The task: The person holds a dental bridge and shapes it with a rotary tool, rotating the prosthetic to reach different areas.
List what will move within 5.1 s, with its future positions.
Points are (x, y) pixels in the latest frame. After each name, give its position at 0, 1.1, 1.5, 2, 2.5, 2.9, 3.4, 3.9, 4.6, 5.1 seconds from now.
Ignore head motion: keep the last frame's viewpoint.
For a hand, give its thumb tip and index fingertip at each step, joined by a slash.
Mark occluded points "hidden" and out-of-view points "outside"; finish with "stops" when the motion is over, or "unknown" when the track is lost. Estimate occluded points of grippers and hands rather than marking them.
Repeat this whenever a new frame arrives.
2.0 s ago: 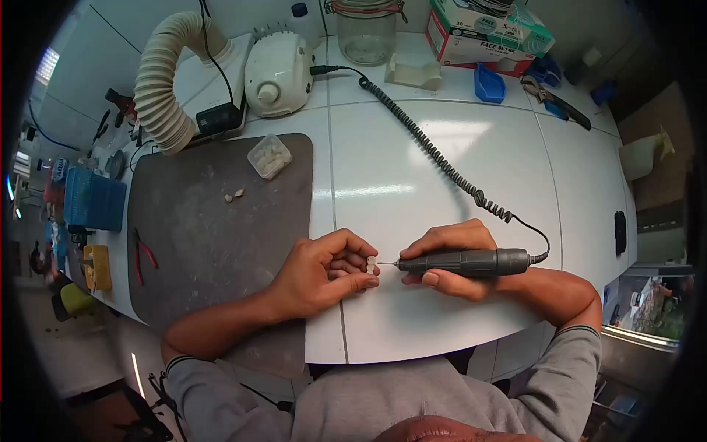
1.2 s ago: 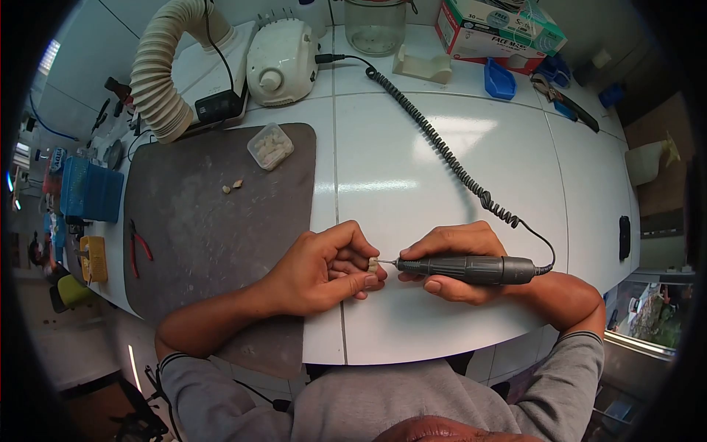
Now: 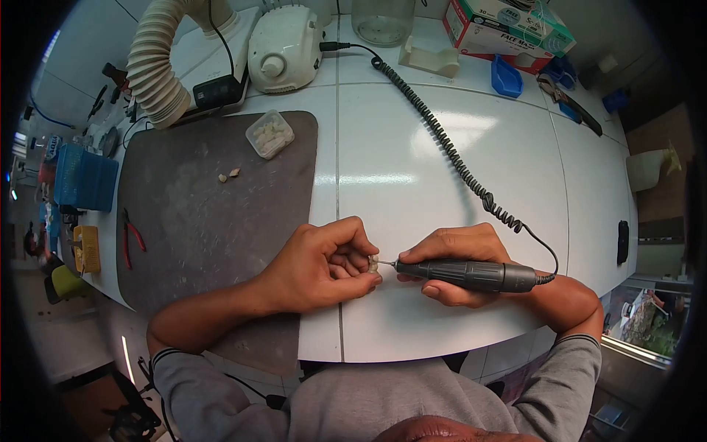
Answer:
left hand: (378, 283)/(368, 260) (378, 287)/(367, 262) (377, 288)/(367, 263) (377, 290)/(368, 264) (379, 290)/(368, 262) (376, 284)/(371, 259) (373, 278)/(384, 246) (369, 276)/(376, 249) stops

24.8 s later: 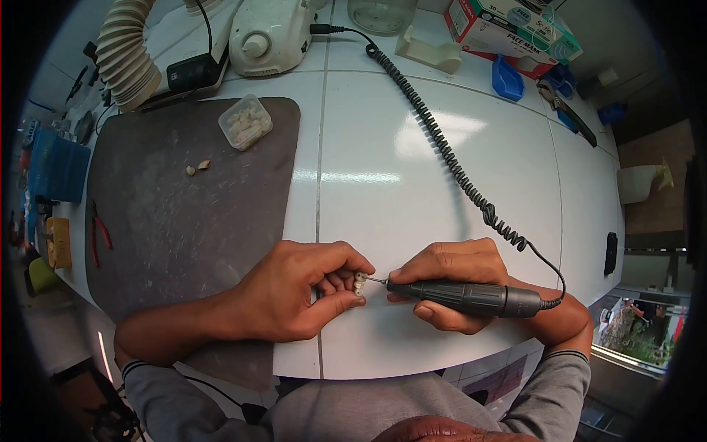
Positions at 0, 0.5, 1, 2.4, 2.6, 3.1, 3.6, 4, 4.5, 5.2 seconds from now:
black corded rotary handpiece: (465, 296) (466, 298) (463, 313) (461, 313) (461, 312) (462, 310) (464, 306) (465, 303) (483, 286) (477, 279)
right hand: (417, 309)/(395, 279) (417, 310)/(397, 282) (412, 314)/(397, 284) (411, 314)/(396, 285) (410, 318)/(396, 284) (413, 310)/(396, 283) (415, 307)/(398, 279) (419, 306)/(400, 279) (438, 297)/(416, 267) (432, 299)/(409, 273)

